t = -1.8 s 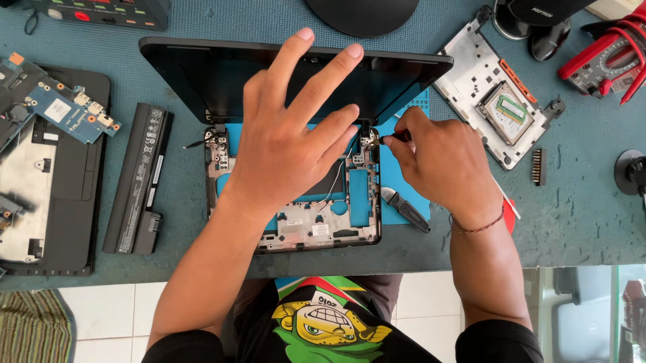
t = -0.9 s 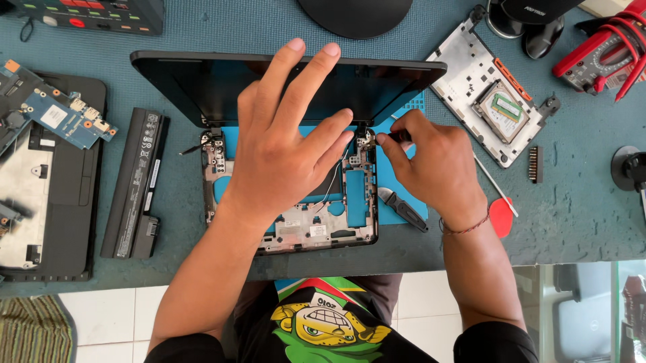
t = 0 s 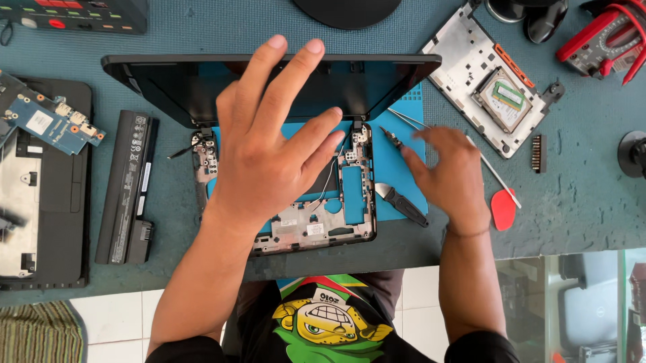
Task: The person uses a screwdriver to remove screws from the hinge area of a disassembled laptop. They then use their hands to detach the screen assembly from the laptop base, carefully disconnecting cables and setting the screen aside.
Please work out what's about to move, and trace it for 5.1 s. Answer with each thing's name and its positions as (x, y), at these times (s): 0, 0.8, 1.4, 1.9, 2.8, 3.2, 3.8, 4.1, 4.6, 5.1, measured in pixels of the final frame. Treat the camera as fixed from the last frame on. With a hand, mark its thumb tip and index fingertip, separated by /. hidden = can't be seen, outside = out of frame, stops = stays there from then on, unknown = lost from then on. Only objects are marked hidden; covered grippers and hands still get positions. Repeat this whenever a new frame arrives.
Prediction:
open black laptop with stripped base: (283, 151) (285, 156) (294, 156) (293, 154) (294, 164) (291, 159) (292, 158) (292, 156) (301, 166) (275, 176)
black and red screwdriver: (400, 146) hidden hidden hidden hidden hidden hidden hidden (403, 154) (361, 179)
left hand: (340, 118)/(332, 121) (182, 151)/(134, 121) (195, 159)/(185, 117) (198, 154)/(185, 118) (199, 154)/(180, 129) (202, 150)/(181, 128) (205, 155)/(152, 110) (215, 145)/(129, 77) (250, 124)/(237, 77) (281, 178)/(261, 168)
right hand: (407, 150)/(412, 139) (380, 117)/(379, 109) (394, 118)/(395, 109) (384, 114)/(386, 101) (394, 114)/(397, 107) (393, 117)/(395, 108) (383, 115)/(388, 111) (380, 119)/(394, 116) (401, 167)/(413, 148) (361, 185)/(365, 175)

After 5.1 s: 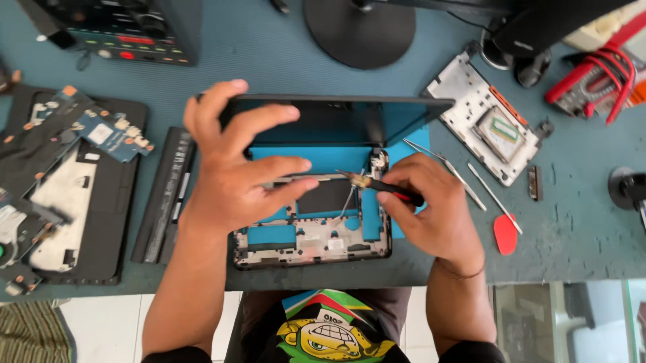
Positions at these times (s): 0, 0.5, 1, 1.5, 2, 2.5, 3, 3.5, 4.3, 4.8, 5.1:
open black laptop with stripped base: (315, 176) (301, 169) (308, 165) stops
black and red screwdriver: (382, 187) (333, 170) (331, 170) (331, 171) (326, 175) (324, 176) (326, 175) (323, 174) (310, 175) stops
left hand: (321, 177)/(303, 170) (306, 160)/(293, 172) (301, 156)/(295, 168) (306, 159)/(294, 170) (297, 152)/(292, 170) (294, 157)/(290, 163) (294, 156)/(293, 166) (295, 158)/(299, 158) (301, 154)/(293, 174) (303, 158)/(294, 166) (300, 152)/(280, 172)
right hand: (381, 192)/(385, 184) (332, 176)/(340, 165) (332, 176)/(341, 167) (331, 180)/(339, 169) (324, 182)/(333, 174) (322, 183)/(332, 174) (326, 183)/(333, 174) (327, 181)/(330, 176) (317, 183)/(318, 179) stops

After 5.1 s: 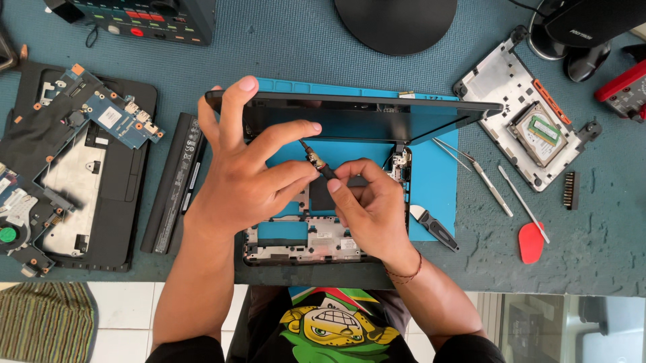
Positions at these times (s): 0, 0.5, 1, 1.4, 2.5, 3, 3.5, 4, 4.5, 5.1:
open black laptop with stripped base: (328, 171) (329, 172) (328, 171) (328, 170) (327, 172) (326, 173) (323, 174) (323, 173) (323, 171) (290, 184)
black and red screwdriver: (328, 174) (328, 176) (327, 174) (327, 173) (352, 183) (357, 190) (360, 190) (360, 188) (362, 191) (328, 176)
left hand: (318, 156)/(295, 178) (317, 149)/(306, 175) (322, 161)/(291, 181) (318, 154)/(295, 178) (304, 170)/(303, 166) (303, 174)/(306, 171) (294, 176)/(302, 175) (302, 171)/(309, 174) (310, 166)/(304, 183) (215, 130)/(214, 93)
right hand: (333, 183)/(336, 179) (331, 185)/(336, 177) (331, 183)/(333, 177) (332, 183)/(334, 178) (358, 184)/(355, 181) (358, 191)/(360, 184) (366, 186)/(358, 184) (364, 187)/(358, 183) (359, 200)/(368, 186) (331, 180)/(343, 167)

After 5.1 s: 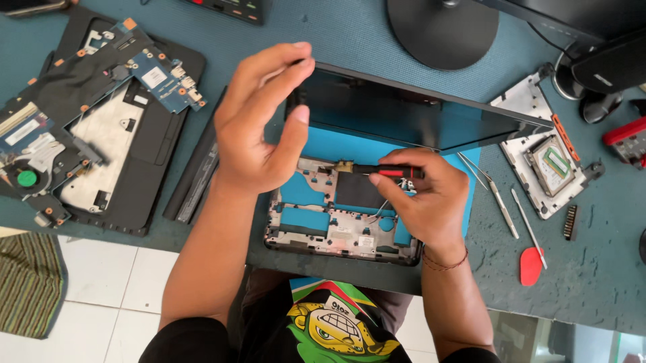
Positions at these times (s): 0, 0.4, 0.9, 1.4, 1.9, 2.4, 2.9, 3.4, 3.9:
open black laptop with stripped base: (361, 166) (340, 166) (330, 163) (330, 162) (331, 160) (332, 160) (333, 160) (346, 157) (349, 158)
black and red screwdriver: (371, 169) (320, 140) (314, 133) (309, 131) (307, 137) stops
left hand: (299, 103)/(309, 67) (281, 99)/(290, 60) (281, 103)/(290, 59) (271, 104)/(293, 61) (273, 109)/(293, 58) (278, 108)/(290, 57) (284, 107)/(292, 56) (291, 138)/(299, 52) (271, 124)/(289, 52)
right hand: (373, 174)/(389, 162) (322, 147)/(325, 124) (313, 137)/(310, 116) (307, 133)/(304, 108) (311, 142)/(299, 118) (298, 129)/(322, 142) (317, 151)/(326, 141) (326, 147)/(321, 133) (308, 139)/(335, 137)

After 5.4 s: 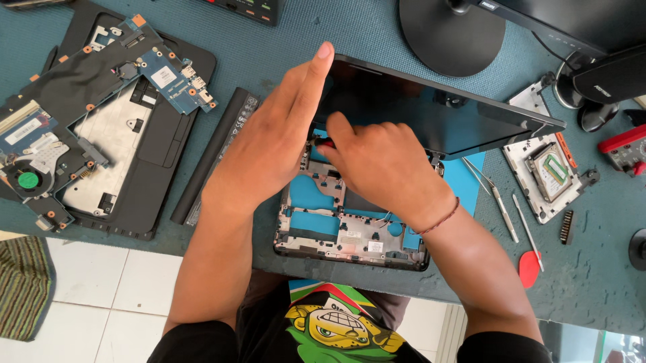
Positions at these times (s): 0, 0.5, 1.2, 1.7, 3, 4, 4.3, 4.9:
left hand: (285, 123)/(326, 54) (284, 125)/(325, 58) (286, 127)/(326, 62) (290, 125)/(326, 59) (278, 133)/(324, 61) (299, 115)/(327, 66) (300, 115)/(328, 67) (294, 119)/(328, 64)
right hand: (325, 149)/(348, 137) (328, 150)/(330, 128) (320, 146)/(347, 135) (350, 149)/(335, 146) (315, 143)/(346, 147) (326, 145)/(344, 140) (316, 149)/(337, 143) (341, 155)/(331, 151)

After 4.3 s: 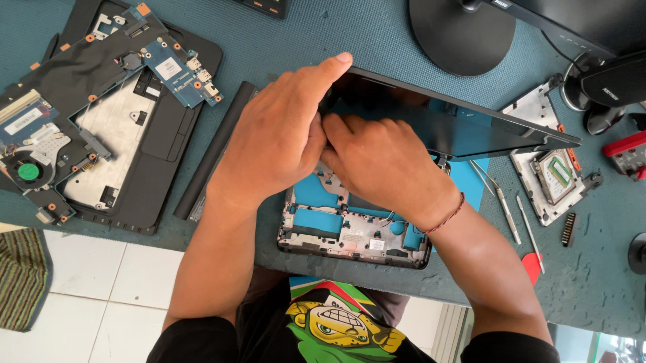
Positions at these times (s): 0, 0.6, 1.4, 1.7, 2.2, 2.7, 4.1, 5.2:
black and red screwdriver: hidden hidden (331, 139) hidden hidden hidden hidden (423, 174)
left hand: (309, 113)/(342, 64) (304, 116)/(342, 60) (304, 117)/(341, 60) (300, 119)/(341, 59) (303, 121)/(341, 62) (304, 120)/(342, 61) (310, 108)/(341, 61) (350, 149)/(360, 129)
right hand: (324, 147)/(345, 141) (349, 153)/(338, 149) (344, 141)/(339, 139) (359, 140)/(347, 143) (331, 136)/(350, 146) (325, 149)/(345, 151) (359, 150)/(328, 135) (462, 170)/(461, 171)

